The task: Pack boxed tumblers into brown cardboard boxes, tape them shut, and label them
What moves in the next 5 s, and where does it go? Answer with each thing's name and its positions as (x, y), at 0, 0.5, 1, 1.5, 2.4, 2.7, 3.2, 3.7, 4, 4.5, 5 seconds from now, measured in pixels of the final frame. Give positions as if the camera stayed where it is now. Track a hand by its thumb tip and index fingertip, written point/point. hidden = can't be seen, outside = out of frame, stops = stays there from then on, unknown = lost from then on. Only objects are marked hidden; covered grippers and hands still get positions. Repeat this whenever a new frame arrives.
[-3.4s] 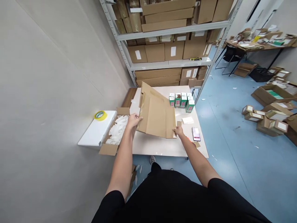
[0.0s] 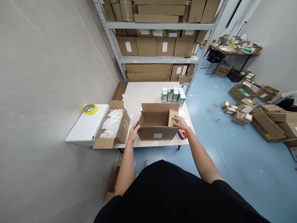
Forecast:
orange and blue tape dispenser: (182, 134) (182, 134) (182, 134) (182, 134) hidden hidden (182, 131) (180, 133) (181, 133) (181, 115) (167, 121)
left hand: (139, 125)/(139, 121) (142, 128)/(144, 126) (143, 123)/(143, 125) (144, 125)/(139, 122) (156, 115)/(156, 108) (159, 129)/(155, 119) (159, 131)/(154, 120) (158, 130)/(153, 119) (158, 130)/(153, 119) stops
right hand: (172, 124)/(172, 118) (173, 124)/(173, 121) (184, 121)/(177, 119) (186, 121)/(180, 117) (175, 126)/(184, 118) (174, 125)/(182, 118) (185, 125)/(188, 121) (178, 136)/(179, 134) (181, 132)/(183, 133) (180, 120)/(180, 120) (166, 126)/(165, 124)

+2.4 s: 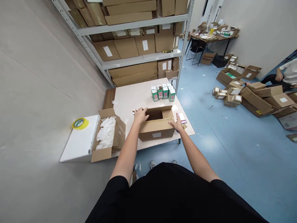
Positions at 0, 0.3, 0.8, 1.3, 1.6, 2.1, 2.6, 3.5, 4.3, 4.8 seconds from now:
orange and blue tape dispenser: hidden hidden (178, 124) (178, 127) (178, 126) (172, 110) (159, 119) stops
left hand: (148, 115)/(147, 109) (155, 128)/(149, 119) (155, 130)/(147, 120) (153, 129)/(146, 120) (154, 129)/(147, 119) (155, 128)/(149, 119) (155, 129)/(149, 120) (156, 112)/(154, 114) (151, 108)/(150, 106) (151, 109)/(151, 105)
right hand: (169, 122)/(176, 112) (168, 121)/(175, 112) (179, 119)/(181, 114) (175, 130)/(176, 128) (177, 126)/(179, 126) (172, 115)/(173, 115) (160, 124)/(159, 122) stops

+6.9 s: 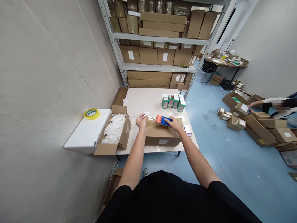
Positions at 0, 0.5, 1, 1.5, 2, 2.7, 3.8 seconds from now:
orange and blue tape dispenser: (163, 121) (161, 122) (159, 123) (159, 123) (158, 123) (159, 123) (200, 126)
left hand: (148, 116)/(145, 115) (140, 122)/(137, 122) (140, 124)/(137, 124) (146, 126)/(143, 127) (145, 123)/(144, 123) (148, 122)/(148, 125) (148, 121)/(146, 124)
right hand: (165, 119)/(167, 122) (162, 120)/(167, 123) (159, 120)/(164, 122) (159, 121)/(164, 122) (158, 120)/(164, 122) (156, 121)/(163, 122) (198, 125)/(205, 126)

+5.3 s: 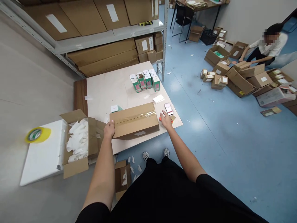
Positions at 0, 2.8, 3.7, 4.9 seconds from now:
brown cardboard shipping box: (135, 121) (139, 120) (142, 122) (136, 128)
orange and blue tape dispenser: (162, 118) (169, 121) stops
left hand: (112, 120)/(113, 123) (117, 127)/(112, 123) (135, 141)/(129, 131) (127, 144)/(125, 144)
right hand: (161, 113)/(161, 111) (164, 110)/(163, 105) (163, 119)/(169, 107) (150, 121)/(151, 119)

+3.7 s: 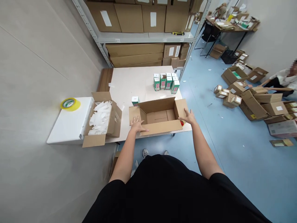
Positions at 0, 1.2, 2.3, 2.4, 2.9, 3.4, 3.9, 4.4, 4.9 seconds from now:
brown cardboard shipping box: (158, 116) (151, 120) (153, 119) (152, 118) (154, 120) (154, 124) (149, 124) (142, 124) (142, 122)
left hand: (148, 132)/(144, 121) (140, 132)/(137, 132) (142, 134)/(139, 132) (142, 134)/(139, 132) (141, 133)/(138, 133) (140, 134)/(138, 133) (142, 144)/(138, 143) (139, 143)/(136, 144) (139, 143)/(137, 143)
right hand: (178, 118)/(185, 109) (166, 117)/(166, 116) (149, 103)/(153, 105) (149, 101)/(154, 104) (147, 105)/(151, 106) (147, 114)/(152, 113) (136, 114)/(133, 109) (107, 121)/(102, 116) (102, 119)/(100, 119)

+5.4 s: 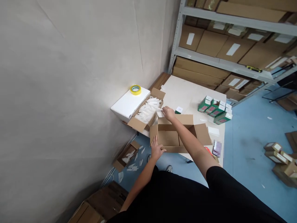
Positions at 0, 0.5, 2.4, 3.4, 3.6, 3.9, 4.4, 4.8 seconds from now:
brown cardboard shipping box: (176, 134) (192, 138) stops
green and white tumbler box: (179, 111) (179, 111) (175, 111) (176, 104) (186, 113) (194, 130) (199, 141) (194, 140)
small white plastic packet: (160, 111) (187, 128) hidden hidden (187, 139) (187, 139) hidden hidden
left hand: (165, 150)/(163, 149) (174, 146)/(172, 143) (174, 109)/(174, 105) (167, 100)/(167, 97) (178, 110)/(176, 105) (189, 125)/(187, 119) (176, 147)/(175, 135) (179, 145)/(175, 142)
right hand: (163, 111)/(162, 111) (196, 135)/(196, 130) (179, 107)/(177, 107) (184, 105)/(185, 103) (195, 115)/(196, 113) (206, 134)/(207, 130) (209, 142)/(211, 137) (202, 139)/(203, 133)

